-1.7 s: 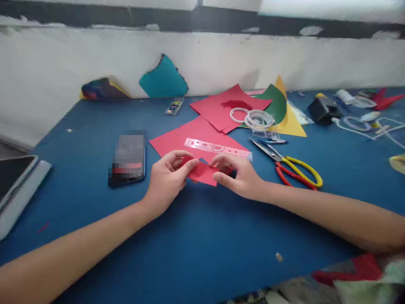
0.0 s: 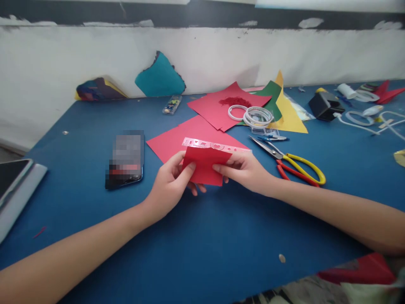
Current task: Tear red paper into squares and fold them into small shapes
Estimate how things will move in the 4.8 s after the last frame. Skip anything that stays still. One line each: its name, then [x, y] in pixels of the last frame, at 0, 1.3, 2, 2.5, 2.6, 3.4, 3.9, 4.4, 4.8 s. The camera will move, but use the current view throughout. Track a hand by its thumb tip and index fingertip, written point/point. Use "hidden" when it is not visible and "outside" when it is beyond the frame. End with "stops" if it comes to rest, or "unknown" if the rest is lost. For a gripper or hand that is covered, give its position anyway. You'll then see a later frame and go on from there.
small red paper square: [206, 165] [207, 175] [207, 176] [206, 176] [206, 176] [210, 183] [203, 171] [210, 170] [213, 174]
left hand: [201, 162]/[203, 156] [206, 168]/[209, 176] [206, 170]/[211, 180] [211, 176]/[209, 179] [210, 173]/[210, 178] [209, 177]/[211, 188] [200, 162]/[203, 174] [213, 183]/[211, 166] [201, 170]/[196, 188]
right hand: [214, 168]/[206, 165] [212, 169]/[218, 177] [211, 169]/[221, 178] [211, 170]/[222, 176] [211, 171]/[220, 177] [210, 176]/[211, 174] [217, 166]/[213, 162] [213, 171]/[218, 174] [216, 165]/[219, 174]

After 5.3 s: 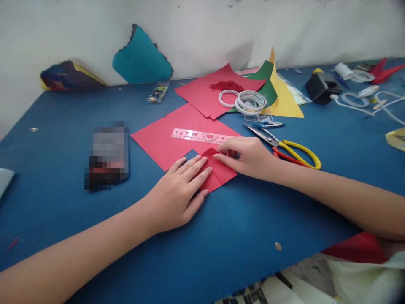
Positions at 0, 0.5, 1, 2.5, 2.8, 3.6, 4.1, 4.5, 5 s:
left hand: [204, 189]/[214, 170] [206, 190]/[208, 166] [206, 189]/[206, 161] [210, 195]/[203, 170] [194, 176]/[202, 166] [196, 181]/[208, 169] stops
right hand: [216, 155]/[217, 155] [218, 168]/[205, 162] [220, 168]/[205, 160] [224, 176]/[209, 166] [224, 177]/[209, 167] [225, 178]/[209, 167] [225, 179]/[208, 168] [225, 175]/[210, 166] [223, 171]/[207, 161]

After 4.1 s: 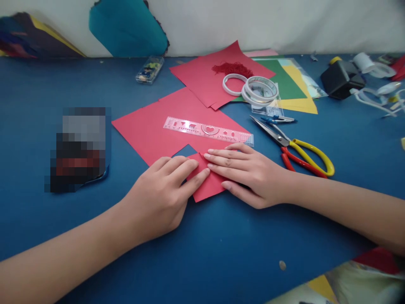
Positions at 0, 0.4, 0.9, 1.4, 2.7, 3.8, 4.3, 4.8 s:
left hand: [188, 187]/[210, 171] [189, 186]/[208, 170] [188, 184]/[208, 170] [185, 184]/[210, 172] [184, 196]/[207, 175] [184, 189]/[207, 171] [185, 189]/[208, 171] [187, 191]/[208, 173]
right hand: [226, 185]/[206, 170] [225, 180]/[208, 167] [224, 175]/[205, 161] [225, 172]/[205, 159] unknown

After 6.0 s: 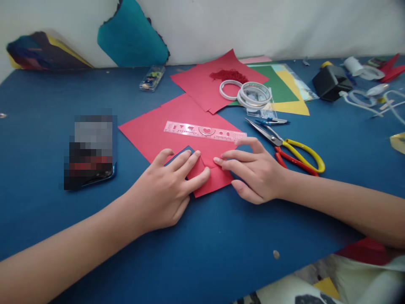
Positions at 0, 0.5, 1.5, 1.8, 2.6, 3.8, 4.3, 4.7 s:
small red paper square: [208, 172] [207, 173] [205, 175] [199, 177] stops
left hand: [191, 188]/[208, 172] [183, 181]/[200, 161] [192, 167]/[185, 174] [193, 161]/[183, 167] [198, 183]/[201, 158] [199, 190]/[204, 168] [199, 188]/[204, 164] [195, 185]/[202, 166]
right hand: [231, 179]/[217, 166] [223, 178]/[217, 167] [217, 185]/[203, 169] [217, 191]/[204, 178] [217, 180]/[205, 165] [219, 180]/[205, 173] [217, 184]/[203, 173] [217, 185]/[203, 175]

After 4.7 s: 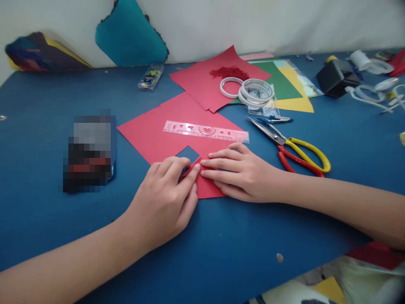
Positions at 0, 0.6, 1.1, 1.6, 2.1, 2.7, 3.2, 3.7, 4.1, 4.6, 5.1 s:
left hand: [195, 186]/[202, 166] [192, 182]/[199, 165] [191, 177]/[201, 158] [192, 175]/[202, 159] [190, 168]/[199, 158] [195, 183]/[200, 161] [191, 192]/[191, 174] [194, 178]/[198, 161] [197, 198]/[196, 186] [185, 202]/[198, 187] [186, 194]/[189, 197]
right hand: [217, 186]/[204, 176] [219, 186]/[203, 176] [218, 186]/[203, 176] [219, 186]/[203, 176] [218, 186]/[203, 176] [219, 188]/[203, 177] [220, 187]/[203, 176] [218, 193]/[203, 176] [220, 198]/[214, 188] [221, 209]/[218, 191] [225, 183]/[221, 189]

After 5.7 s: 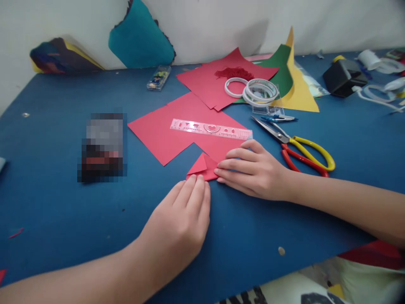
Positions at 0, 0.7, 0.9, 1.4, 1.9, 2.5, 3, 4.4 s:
left hand: [202, 204]/[210, 186] [208, 200]/[208, 177] [210, 201]/[208, 178] [212, 201]/[207, 175] [204, 200]/[206, 180] [210, 204]/[215, 176] [191, 205]/[190, 203] [196, 170]/[193, 176]
right hand: [223, 179]/[219, 175] [223, 179]/[220, 176] [223, 180]/[220, 178] [221, 183]/[222, 173] [217, 203]/[209, 180] [222, 193]/[237, 186] [224, 190]/[239, 188] [219, 168]/[221, 171]

